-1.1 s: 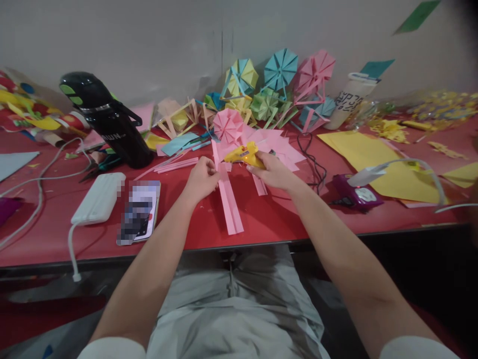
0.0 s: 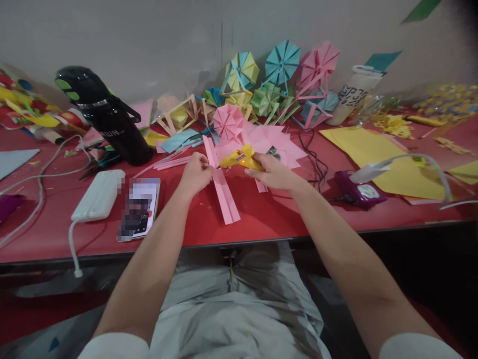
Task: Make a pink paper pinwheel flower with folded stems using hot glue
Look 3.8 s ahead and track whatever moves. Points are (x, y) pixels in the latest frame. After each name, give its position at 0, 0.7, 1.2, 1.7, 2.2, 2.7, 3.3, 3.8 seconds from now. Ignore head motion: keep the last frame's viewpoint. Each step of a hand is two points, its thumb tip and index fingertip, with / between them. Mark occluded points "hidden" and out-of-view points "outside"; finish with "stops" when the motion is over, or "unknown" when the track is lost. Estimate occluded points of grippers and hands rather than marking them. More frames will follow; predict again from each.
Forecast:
folded pink paper strip: (220, 181) (212, 174) (209, 174) (209, 174) (208, 174) (208, 174) (215, 183) (215, 188)
yellow hot glue gun: (243, 157) (240, 165) (241, 168) (241, 171) (245, 176) (277, 154) (309, 132) (306, 141)
left hand: (209, 170)/(206, 163) (202, 167)/(196, 160) (198, 166)/(194, 159) (197, 166)/(192, 160) (196, 167)/(191, 160) (196, 168)/(191, 160) (206, 172)/(201, 163) (214, 175)/(211, 167)
right hand: (244, 170)/(250, 168) (242, 176)/(242, 170) (243, 179)/(247, 176) (244, 184)/(250, 181) (250, 189)/(251, 184) unknown

